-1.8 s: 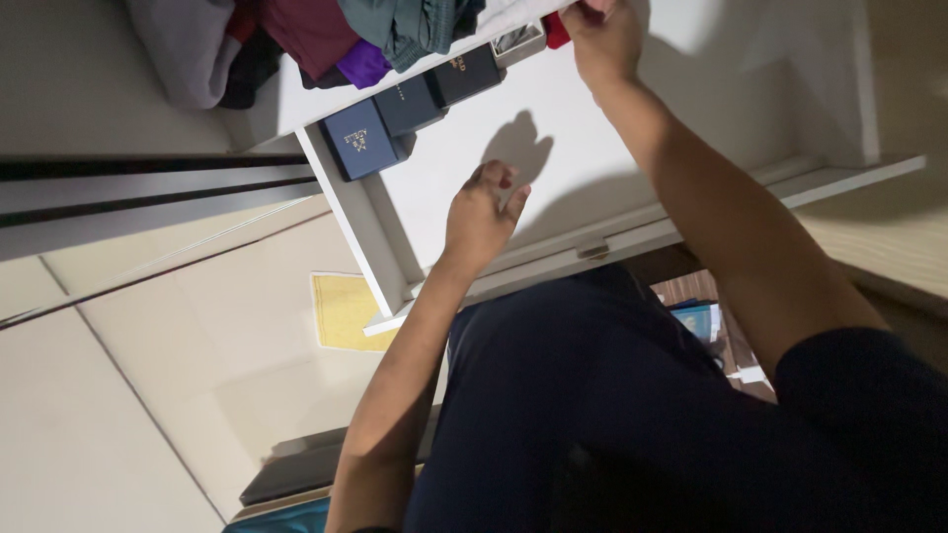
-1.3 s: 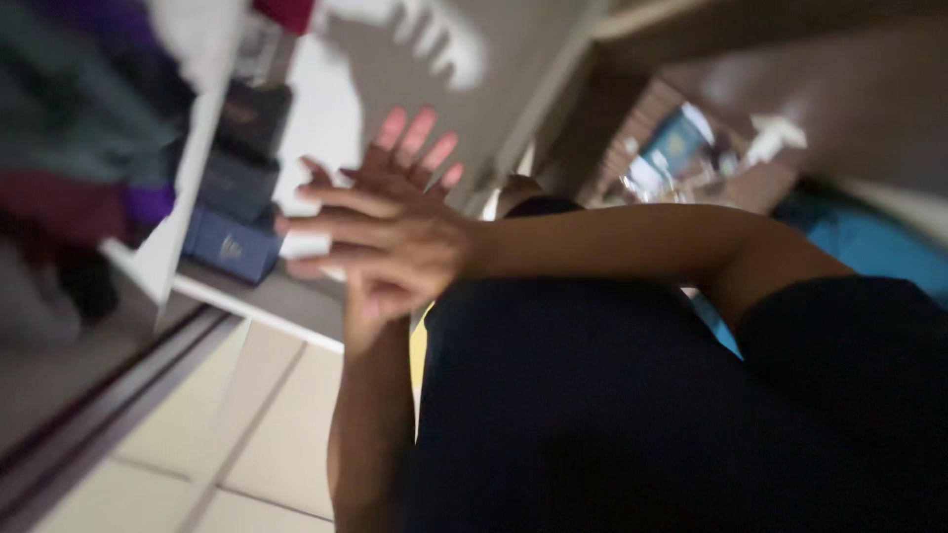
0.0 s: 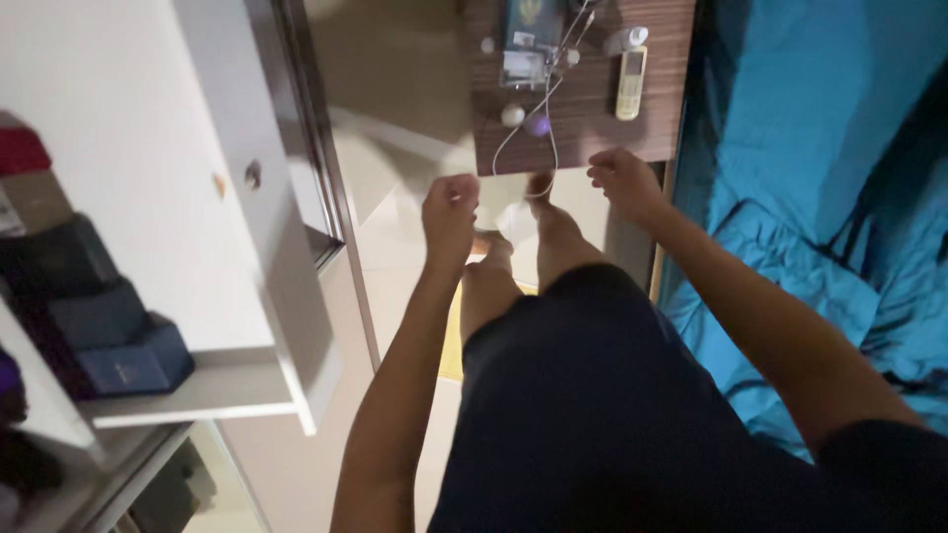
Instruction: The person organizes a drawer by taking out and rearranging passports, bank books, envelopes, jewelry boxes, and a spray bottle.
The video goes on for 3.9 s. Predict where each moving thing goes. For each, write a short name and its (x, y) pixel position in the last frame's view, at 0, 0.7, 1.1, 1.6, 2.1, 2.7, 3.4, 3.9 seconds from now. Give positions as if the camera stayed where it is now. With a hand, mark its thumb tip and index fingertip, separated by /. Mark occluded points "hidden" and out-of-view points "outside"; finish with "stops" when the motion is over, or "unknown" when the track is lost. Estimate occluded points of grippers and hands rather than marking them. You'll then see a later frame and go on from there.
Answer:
clear plastic passport sleeve: (532, 21) (532, 21) (538, 1) (497, 11) (420, 210) (188, 318) (25, 155) (79, 105)
teal passport with white paper insert: (532, 24) (532, 24) (538, 5) (499, 18) (426, 229) (199, 444) (133, 328) (127, 328)
clear plastic bag with papers and purple strip: (524, 68) hidden hidden hidden (494, 274) (331, 387) (256, 286) (254, 285)
left hand: (473, 184)/(473, 188) (547, 35)/(500, 37) (548, 39)/(502, 40) (498, 38)/(478, 31) (420, 268)/(422, 233) (229, 464)/(221, 425) (158, 338)/(163, 319) (149, 335)/(156, 317)
right hand: (595, 170)/(597, 163) (637, 207)/(633, 208) (639, 195)/(634, 197) (622, 178)/(618, 179) (436, 236)/(448, 186) (194, 339)/(189, 322) (14, 138)/outside (80, 123)/(90, 125)

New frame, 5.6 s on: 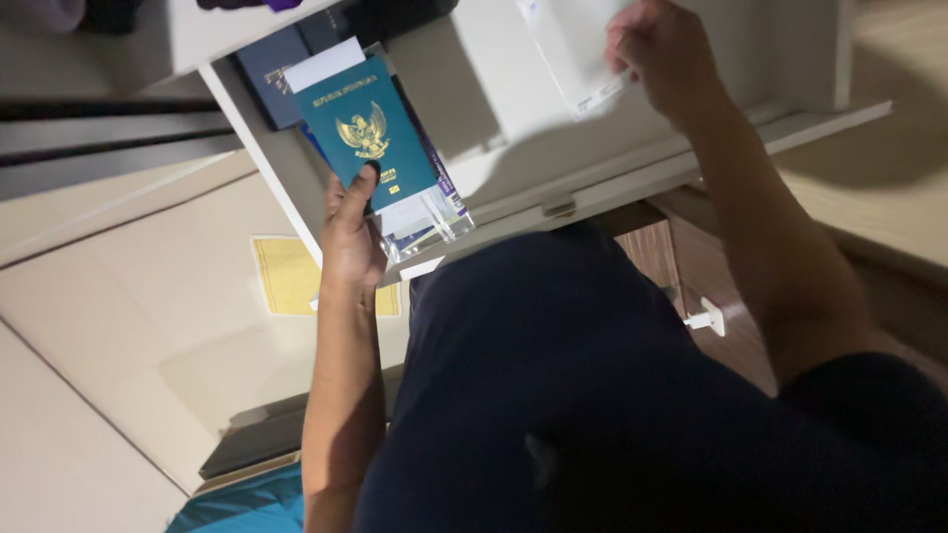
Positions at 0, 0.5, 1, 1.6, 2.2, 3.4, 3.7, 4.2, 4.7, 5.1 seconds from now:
clear plastic passport sleeve: (578, 52) outside hidden hidden outside stops
teal passport with white paper insert: (364, 136) (361, 135) (388, 125) (434, 94) (432, 100) (426, 90) (428, 91) (433, 102) stops
teal passport: hidden hidden hidden (382, 94) (401, 85) stops
clear plastic bag with papers and purple strip: (421, 219) (412, 222) (439, 211) (473, 189) hidden hidden hidden hidden hidden hidden
left hand: (369, 171)/(371, 145) (364, 170)/(367, 146) (398, 159)/(400, 133) (416, 126)/(435, 107) (454, 144)/(430, 106) (461, 145)/(434, 112) (460, 146)/(432, 112) (447, 148)/(432, 116) (434, 145)/(434, 119) (421, 141)/(432, 129)
right hand: (621, 39)/(616, 40) outside (513, 59)/(524, 21) (464, 91)/(470, 84) (450, 122)/(457, 109) (460, 103)/(447, 93) (461, 103)/(449, 95) (464, 102)/(451, 97) (463, 96)/(448, 93) (467, 91)/(448, 90)

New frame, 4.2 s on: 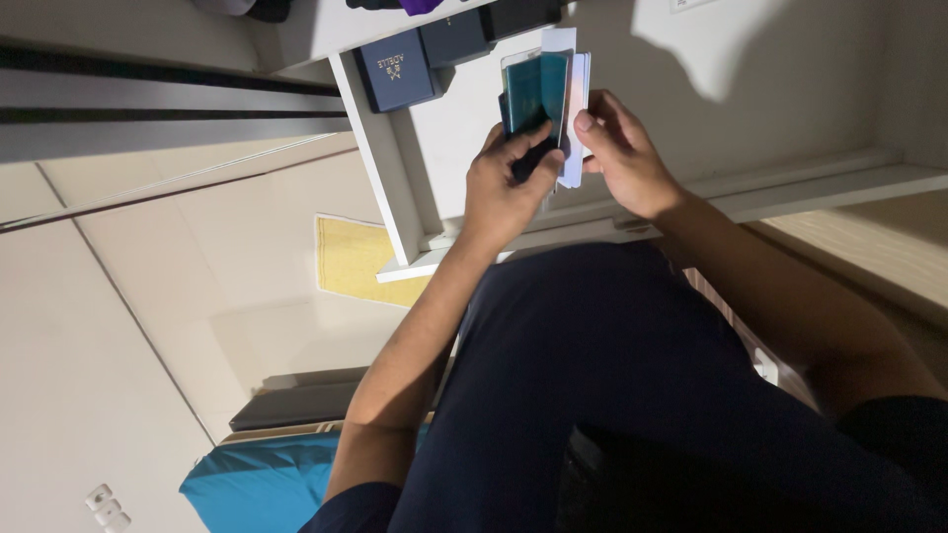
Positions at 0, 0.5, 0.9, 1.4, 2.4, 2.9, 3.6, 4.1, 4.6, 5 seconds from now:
teal passport with white paper insert: (564, 111) (567, 114) (568, 112) (568, 112) (563, 118) (561, 117) (588, 108) (698, 14) stops
teal passport: (523, 93) (524, 95) (519, 94) (517, 97) (512, 96) (506, 98) (525, 98) (529, 122) (537, 106) (535, 105)
left hand: (557, 156)/(546, 124) (544, 152)/(546, 127) (530, 146)/(540, 137) (530, 146)/(539, 139) (522, 147)/(536, 133) (514, 147)/(532, 134) (531, 162)/(544, 118) (516, 163)/(514, 148) (555, 153)/(524, 131) (563, 158)/(522, 134)
right hand: (583, 116)/(566, 110) (584, 110)/(564, 105) (588, 106)/(565, 102) (592, 102)/(565, 105) (573, 128)/(566, 108) (573, 128)/(565, 109) (574, 128)/(570, 110) outside (570, 129)/(560, 116) (562, 131)/(555, 120)

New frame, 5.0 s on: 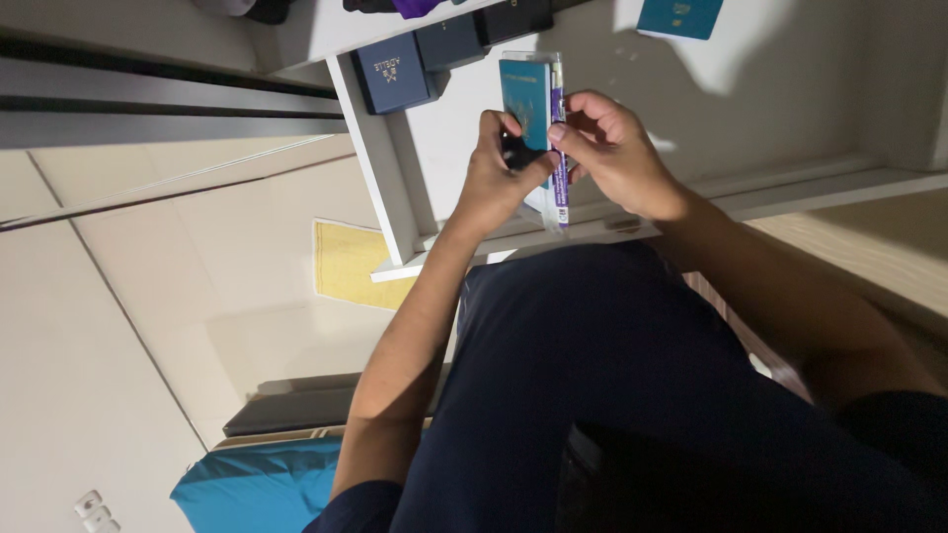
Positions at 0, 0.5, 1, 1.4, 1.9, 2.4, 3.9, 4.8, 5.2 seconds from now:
teal passport: (527, 107) (533, 112) (530, 120) (521, 123) (515, 125) (552, 105) (689, 26) stops
clear plastic bag with papers and purple strip: (555, 200) (559, 199) (558, 204) (557, 206) (554, 214) (563, 188) (533, 120) (640, 93) (597, 136)
blue bank book with yellow booklet: hidden hidden hidden hidden hidden hidden (484, 125) (522, 130) (528, 123)
left hand: (554, 159)/(514, 135) (543, 161)/(515, 135) (503, 154)/(512, 124) (487, 158)/(507, 118) (475, 156)/(502, 127) (531, 136)/(504, 105) (502, 127)/(494, 123) (495, 114)/(493, 116) (493, 110)/(498, 116)
right hand: (553, 132)/(547, 122) (552, 124)/(548, 118) (558, 119)/(554, 116) (554, 121)/(553, 118) (553, 124)/(552, 121) (559, 115)/(562, 101) (712, 28)/(735, 2) (658, 77)/(671, 32) (599, 105)/(582, 86)

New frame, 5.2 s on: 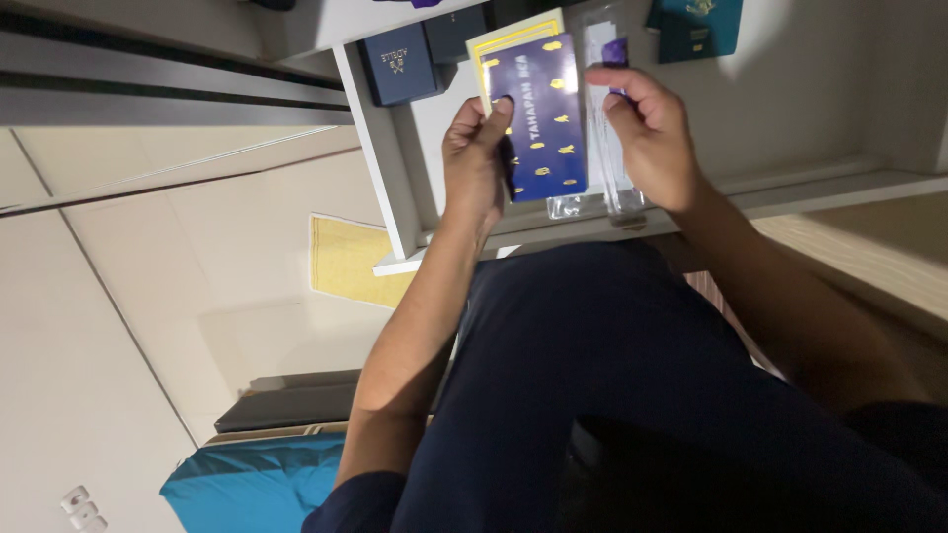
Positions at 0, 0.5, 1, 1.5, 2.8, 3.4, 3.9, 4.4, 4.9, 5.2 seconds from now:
clear plastic bag with papers and purple strip: (604, 133) (590, 141) (588, 143) (586, 144) (593, 153) (601, 158) (584, 157) stops
left hand: (501, 104)/(506, 111) (515, 106)/(492, 99) (570, 149)/(526, 126) (566, 152)/(530, 133) (543, 148)/(521, 126) (502, 138)/(509, 118) (549, 147)/(521, 122) (556, 149)/(522, 119) (560, 148)/(522, 121) (551, 146)/(519, 120)
right hand: (607, 102)/(590, 82) (580, 121)/(565, 100) (566, 130)/(562, 108) (565, 131)/(559, 112) (569, 122)/(561, 108) (580, 109)/(566, 101) (562, 126)/(556, 111) (558, 130)/(550, 115) stops

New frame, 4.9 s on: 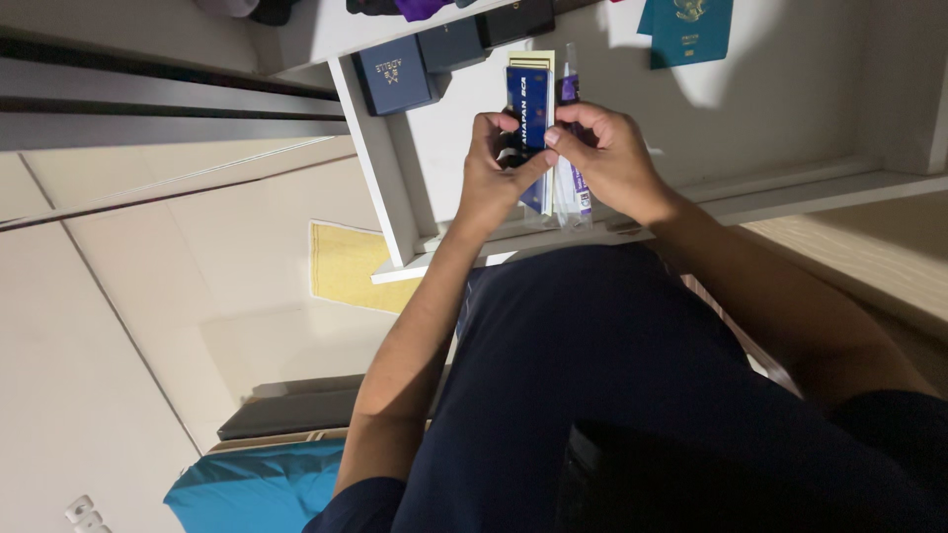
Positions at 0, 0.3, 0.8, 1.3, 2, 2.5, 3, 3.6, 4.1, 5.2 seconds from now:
clear plastic bag with papers and purple strip: (570, 166) (572, 165) (585, 172) (589, 173) (592, 172) (592, 172) (594, 172) stops
left hand: (554, 153)/(515, 126) (545, 151)/(513, 125) (506, 142)/(501, 127) (504, 138)/(502, 127) (503, 139)/(501, 128) (503, 137)/(501, 128) (503, 138)/(501, 129) (500, 136)/(499, 130) (470, 133)/(483, 115) (454, 118)/(493, 113)
right hand: (549, 135)/(540, 121) (552, 132)/(542, 122) (566, 121)/(554, 116) (572, 118)/(557, 114) (574, 116)/(560, 115) (577, 116)/(561, 115) (577, 117)/(563, 116) (579, 114)/(565, 114) (582, 114)/(567, 115) (588, 108)/(572, 105)

